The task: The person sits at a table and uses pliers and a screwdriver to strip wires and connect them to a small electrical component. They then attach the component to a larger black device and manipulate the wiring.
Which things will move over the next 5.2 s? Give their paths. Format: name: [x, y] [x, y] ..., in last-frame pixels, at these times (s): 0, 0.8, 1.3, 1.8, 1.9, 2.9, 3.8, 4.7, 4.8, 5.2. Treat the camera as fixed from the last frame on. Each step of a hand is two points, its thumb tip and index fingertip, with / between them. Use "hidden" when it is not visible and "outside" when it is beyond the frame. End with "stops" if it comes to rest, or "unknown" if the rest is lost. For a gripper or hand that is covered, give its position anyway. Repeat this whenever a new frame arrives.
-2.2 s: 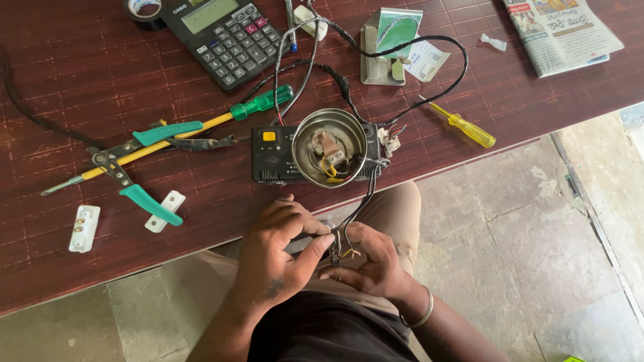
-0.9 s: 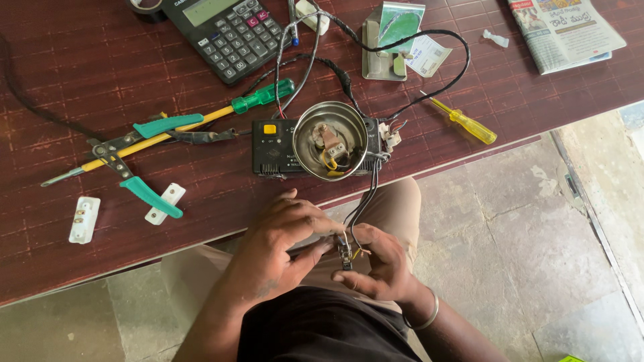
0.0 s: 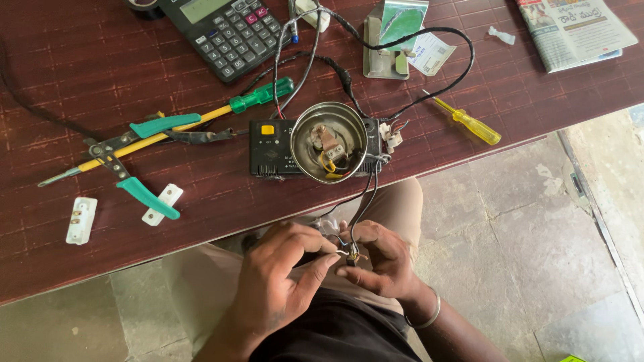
green-handled wire stripper pliers: [125, 161] [125, 161] [125, 161] [125, 161] [125, 161] [480, 333] [455, 279] [440, 268] [439, 267] [433, 273]
small switch with short wire leads: [352, 255] [361, 250] [356, 251] [323, 261] [362, 254] [398, 281] [405, 246] [395, 239] [394, 239] [383, 247]
left hand: [334, 257]/[327, 249] [315, 226]/[313, 213] [344, 259]/[338, 246] [342, 250]/[348, 231] [349, 251]/[353, 245] [387, 283]/[397, 274] [401, 251]/[414, 243] [400, 239]/[404, 232] [398, 238]/[402, 233] [391, 254]/[391, 245]
right hand: [339, 274]/[347, 237] [348, 251]/[344, 245] [343, 263]/[341, 244] [273, 248]/[255, 207] [169, 243]/[110, 158] [457, 346]/[454, 278] [429, 304]/[458, 252] [416, 290]/[433, 242] [417, 292]/[432, 242] [418, 305]/[417, 253]

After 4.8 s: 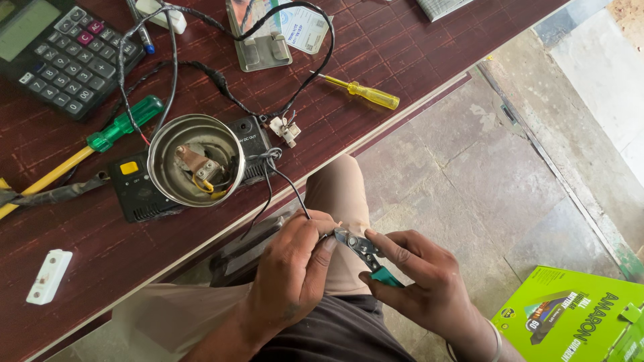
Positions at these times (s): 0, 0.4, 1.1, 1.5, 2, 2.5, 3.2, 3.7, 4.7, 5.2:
green-handled wire stripper pliers: [374, 257] [370, 264] [357, 266] [439, 68] [402, 52] [395, 68] stops
small switch with short wire leads: [328, 237] [320, 247] [312, 253] [310, 251] [313, 257] [322, 239] [317, 239] [306, 243] stops
thin black lead wire: [267, 201] [267, 201] [267, 201] [267, 201] [267, 201] [267, 201] [274, 201] [278, 209] stops
left hand: [332, 235]/[335, 229] [329, 253]/[329, 243] [345, 256]/[326, 252] [313, 262]/[330, 245] [299, 260]/[317, 250] [305, 254]/[308, 243] [249, 235]/[242, 226] [273, 246]/[259, 241] stops
right hand: [366, 281]/[368, 230] [368, 295]/[359, 242] [361, 288]/[364, 235] [428, 96]/[455, 45] [404, 61]/[418, 30] [325, 250]/[322, 227] [316, 246]/[313, 226] [301, 249]/[300, 228] [312, 267]/[300, 231] [307, 267]/[295, 233]

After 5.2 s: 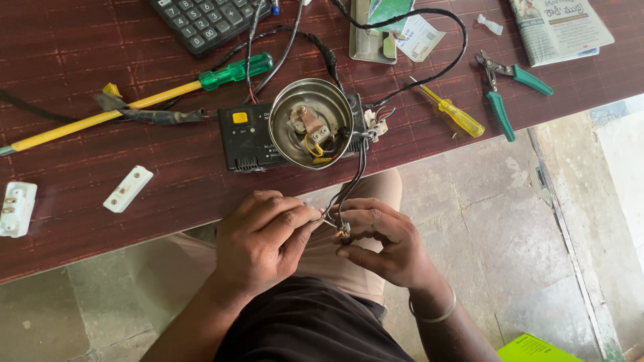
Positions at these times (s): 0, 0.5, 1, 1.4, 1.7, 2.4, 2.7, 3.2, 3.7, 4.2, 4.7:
right hand: [340, 253]/[339, 217] [341, 258]/[339, 221] [340, 257]/[337, 220] [340, 269]/[338, 220] [337, 270]/[336, 219] [336, 265]/[339, 219] [336, 263]/[339, 218] [335, 261]/[336, 217] [335, 263]/[339, 218] [333, 264]/[339, 218] [333, 258]/[339, 215]

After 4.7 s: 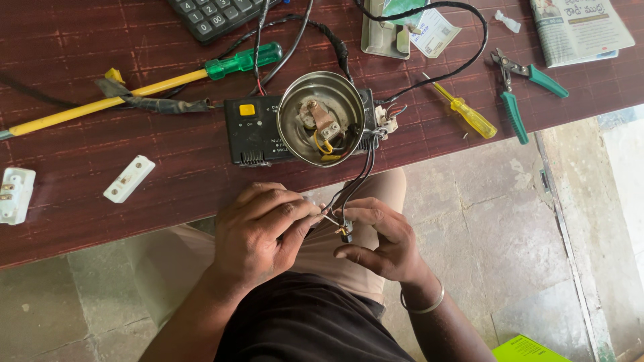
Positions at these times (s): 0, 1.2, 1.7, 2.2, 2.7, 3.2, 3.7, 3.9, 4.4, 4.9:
small switch with short wire leads: [346, 232] [343, 231] [343, 236] [344, 238] [342, 241] [343, 242] [344, 241] [344, 240] [343, 244] [359, 251]
left hand: [319, 214]/[312, 206] [314, 219]/[309, 211] [314, 221]/[310, 213] [312, 222]/[309, 213] [312, 223]/[308, 216] [313, 225]/[308, 217] [312, 227]/[309, 218] [313, 228]/[308, 221] [311, 229]/[306, 222] [306, 230]/[304, 221]
right hand: [335, 258]/[342, 214] [334, 251]/[344, 212] [337, 249]/[348, 219] [335, 257]/[350, 224] [332, 261]/[346, 222] [334, 261]/[346, 226] [331, 267]/[343, 222] [330, 265]/[346, 222] [331, 263]/[342, 226] [355, 268]/[354, 237]

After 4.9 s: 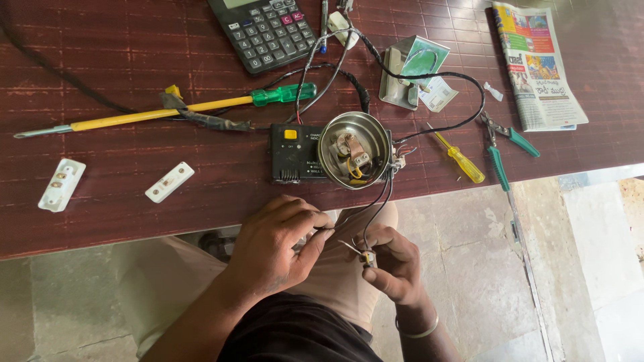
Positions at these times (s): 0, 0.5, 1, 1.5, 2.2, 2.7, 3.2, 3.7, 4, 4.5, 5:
small switch with short wire leads: [368, 259] [372, 249] [395, 254] [440, 219] [366, 236] [332, 245] [326, 240] [320, 229] [321, 226] [311, 188] [307, 167]
black box device with yellow button: [322, 155] [322, 155] [322, 155] [322, 155] [322, 155] [322, 155] [322, 155] [322, 155] [322, 155] [322, 155] [344, 156]
left hand: [328, 233]/[327, 225] [326, 227]/[322, 222] [333, 230]/[328, 220] [342, 239]/[341, 214] [362, 264]/[360, 210] [339, 266]/[317, 247] [334, 254]/[317, 237] [329, 247]/[310, 231] [327, 239]/[308, 228] [316, 203]/[297, 195] [306, 179]/[291, 167]
right hand: [365, 274]/[364, 247] [369, 258]/[366, 234] [391, 256]/[400, 242] [434, 235]/[452, 203] [362, 249]/[383, 221] [334, 255]/[345, 235] [334, 255]/[342, 243] [342, 247]/[352, 231] [336, 241]/[338, 217] [324, 223]/[329, 196] [340, 234]/[351, 215]

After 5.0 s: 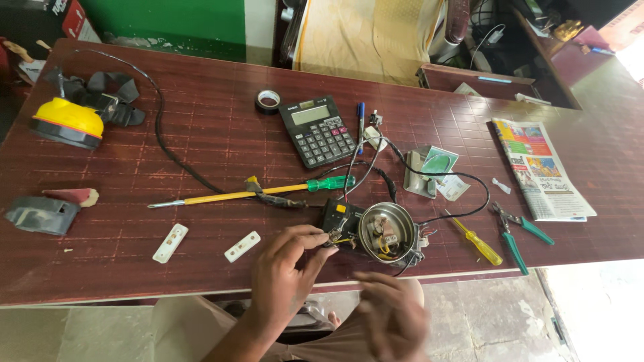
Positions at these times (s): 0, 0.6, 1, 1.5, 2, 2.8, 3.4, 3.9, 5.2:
small switch with short wire leads: [334, 238] [330, 234] [326, 234] [322, 225] [325, 223] [318, 231] [317, 229] [321, 233] [479, 318]
black box device with yellow button: [362, 231] [351, 228] [346, 235] [349, 238] [346, 242] [341, 240] [343, 235] [345, 236] [384, 239]
steel bowl with small parts: [386, 232] [386, 232] [383, 243] [380, 255] hidden hidden hidden hidden [383, 232]
left hand: [333, 248]/[322, 238] [331, 243]/[318, 237] [333, 240]/[320, 236] [326, 233]/[316, 226] [320, 233]/[317, 222] [322, 241]/[313, 229] [318, 240]/[315, 227] [319, 243]/[314, 231] [380, 270]/[357, 208]
right hand: [359, 297]/[369, 279] [354, 261]/[359, 228] [347, 242]/[345, 228] [335, 227]/[342, 220] [338, 230]/[343, 221] [331, 234]/[330, 224] [333, 229]/[331, 220] [336, 234]/[333, 223] [471, 294]/[467, 294]

